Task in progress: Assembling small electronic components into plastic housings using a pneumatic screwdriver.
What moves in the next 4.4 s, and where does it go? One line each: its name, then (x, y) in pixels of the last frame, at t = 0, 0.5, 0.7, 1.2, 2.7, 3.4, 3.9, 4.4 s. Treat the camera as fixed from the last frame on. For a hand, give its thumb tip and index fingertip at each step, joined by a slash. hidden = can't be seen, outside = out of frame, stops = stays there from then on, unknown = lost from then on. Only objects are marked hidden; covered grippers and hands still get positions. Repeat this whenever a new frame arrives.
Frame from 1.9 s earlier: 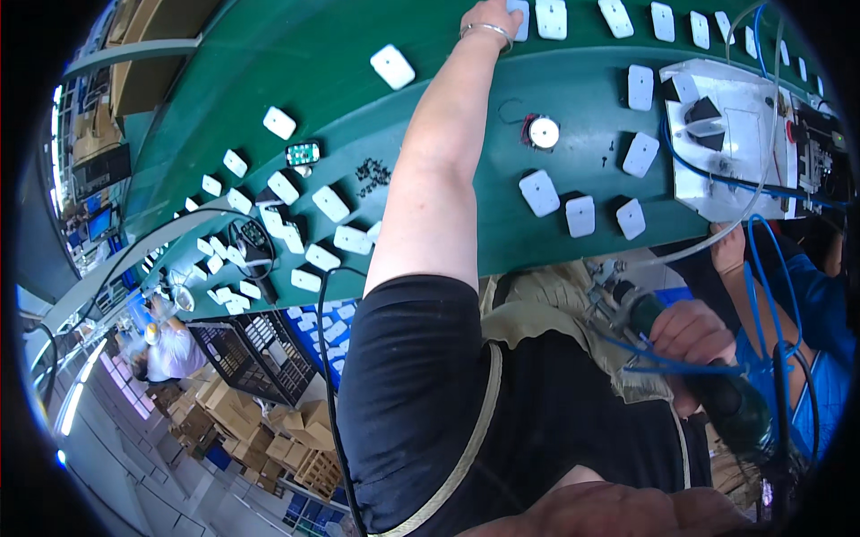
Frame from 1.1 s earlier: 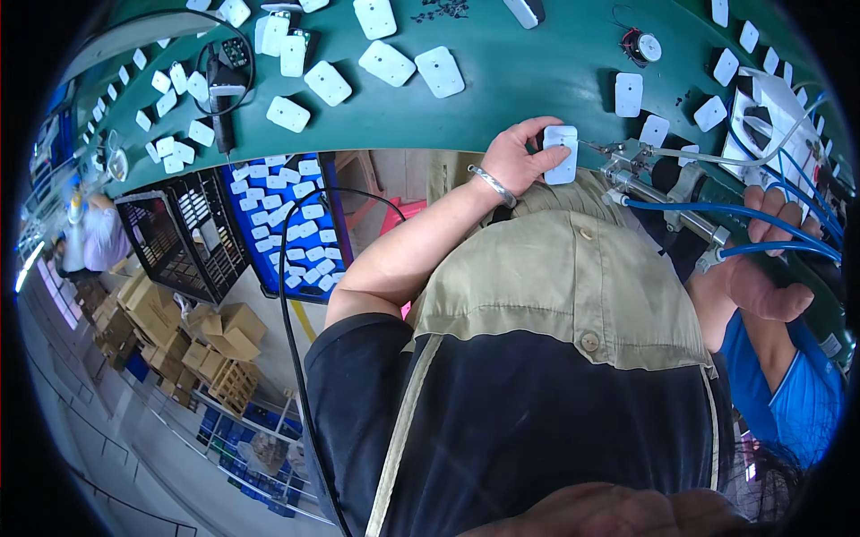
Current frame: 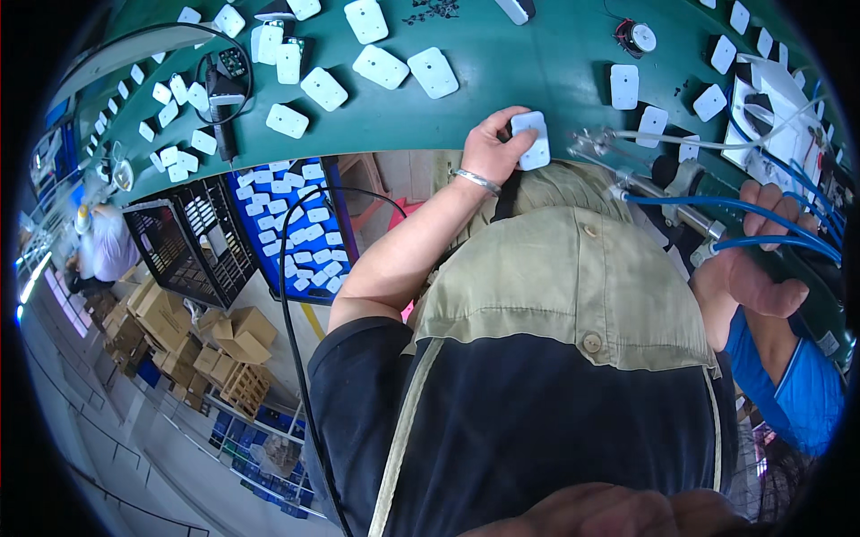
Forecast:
green pneumatic screwdriver: (736, 212) (721, 215) (724, 217) (713, 212) (727, 240) (772, 243) (776, 221) (748, 192)
white-faced plastic housing: (531, 140) (560, 136) (563, 136) (563, 140) (542, 113) outside outside hidden
white-faced plastic housing: outside outside outside outside outside outside (628, 24) (568, 124)
left hand: (542, 135)/(538, 116) (573, 133)/(567, 111) (577, 134)/(571, 112) (569, 134)/(563, 112) (550, 105)/(545, 88) outside outside (580, 121)/(574, 99)
right hand: (805, 329)/(803, 238) (789, 344)/(805, 238) (792, 345)/(808, 242) (787, 331)/(780, 252) (785, 357)/(791, 275) (776, 318)/(793, 253) (789, 313)/(808, 244) (810, 318)/(817, 217)

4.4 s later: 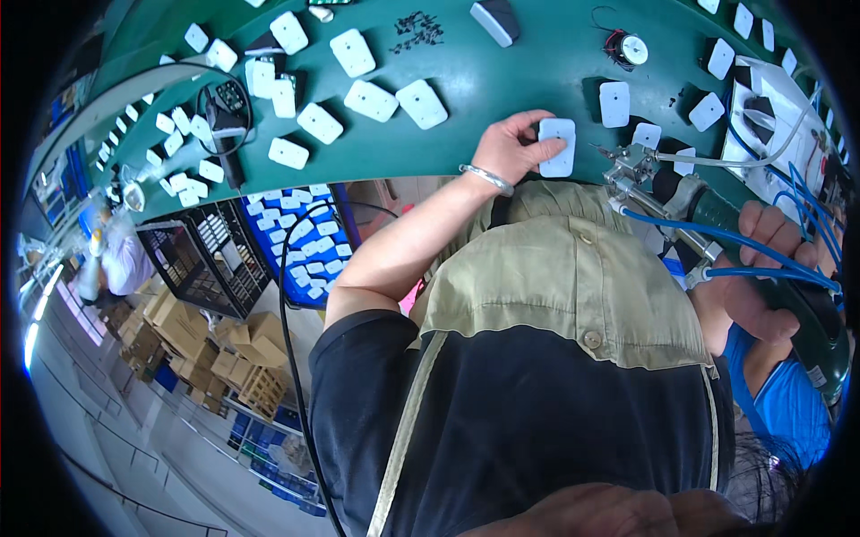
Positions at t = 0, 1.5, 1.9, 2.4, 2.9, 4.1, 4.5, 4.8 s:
green pneumatic screwdriver: (730, 231) (723, 245) (710, 252) (686, 253) (710, 259) (706, 262) (692, 272) (698, 270)
white-faced plastic housing: (556, 148) (546, 166) (561, 173) (562, 175) (540, 153) (531, 148) (559, 164) (557, 158)
left hand: (568, 144)/(563, 121) (555, 167)/(545, 143) (569, 171)/(564, 148) (569, 176)/(561, 150) (546, 151)/(538, 130) (535, 149)/(526, 126) (565, 163)/(557, 138) (562, 160)/(556, 135)
right hand: (784, 361)/(803, 261) (788, 364)/(803, 268) (775, 379)/(795, 268) (749, 380)/(755, 289) (762, 390)/(788, 295) (757, 389)/(779, 295) (745, 410)/(776, 311) (749, 408)/(783, 307)

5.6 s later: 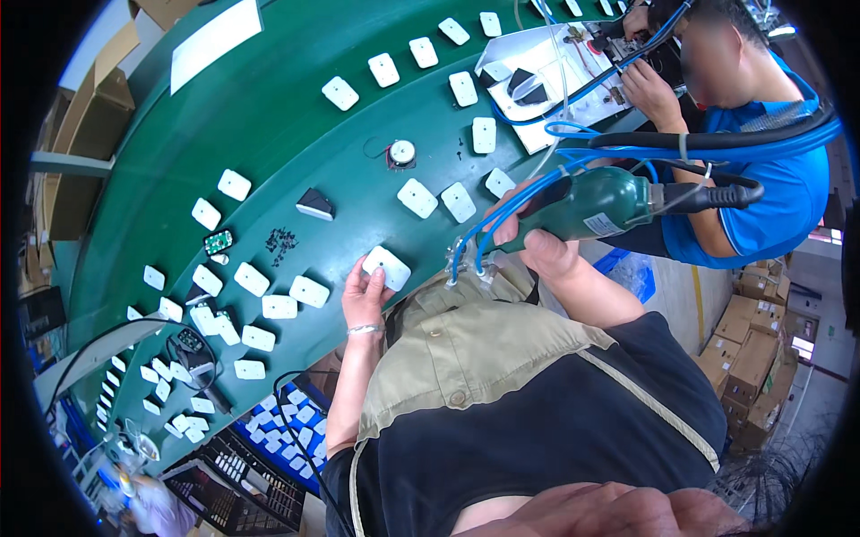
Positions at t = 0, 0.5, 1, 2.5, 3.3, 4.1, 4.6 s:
green pneumatic screwdriver: (571, 211) (545, 234) (494, 241) (500, 230) (483, 250) (487, 246) (505, 232)
white-faced plastic housing: (387, 268) (395, 271) (398, 278) (383, 275) (415, 263) (400, 260) (278, 169)
left hand: (387, 271)/(376, 257) (394, 272)/(382, 260) (396, 273)/(387, 264) (382, 273)/(373, 264) (414, 260)/(404, 248) (397, 258)/(391, 246) (283, 167)/(271, 162)
right hand: (534, 246)/(519, 201) (598, 215)/(546, 169) (586, 234)/(536, 200) (595, 226)/(533, 192) (601, 260)/(514, 191) (593, 260)/(542, 211) (569, 243)/(543, 202)

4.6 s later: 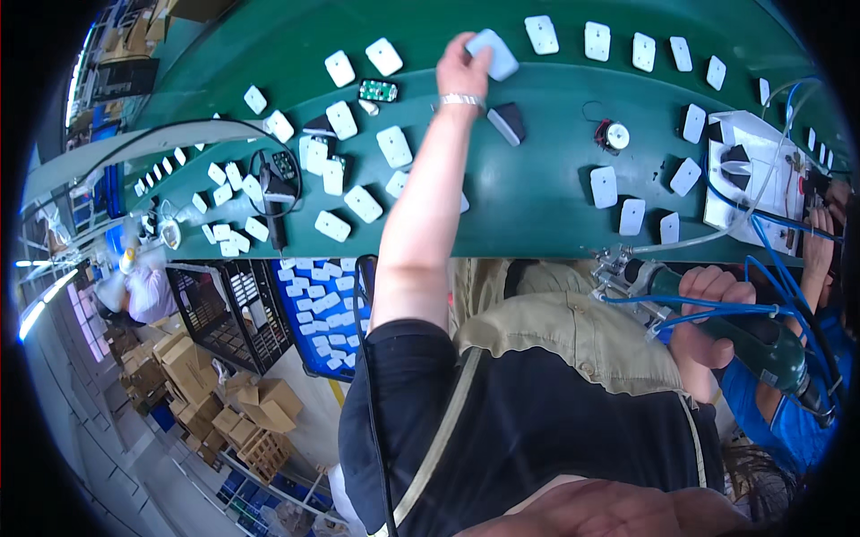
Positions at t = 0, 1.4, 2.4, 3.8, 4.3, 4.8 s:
green pneumatic screwdriver: (696, 306) (692, 279) (650, 276) (675, 287) (677, 288) (670, 293)
white-faced plastic housing: (542, 35) (550, 223) (562, 250) (519, 223) (540, 231) (558, 237)
left hand: (500, 57)/(487, 43) (562, 219)/(558, 201) (569, 248)/(565, 227) (530, 219)/(522, 201) (550, 227)/(545, 207) (569, 233)/(564, 212)
right hand: (732, 364)/(733, 307) (755, 353)/(752, 275) (726, 356)/(711, 288) (742, 362)/(727, 295) (746, 370)/(739, 292) (740, 383)/(736, 284)

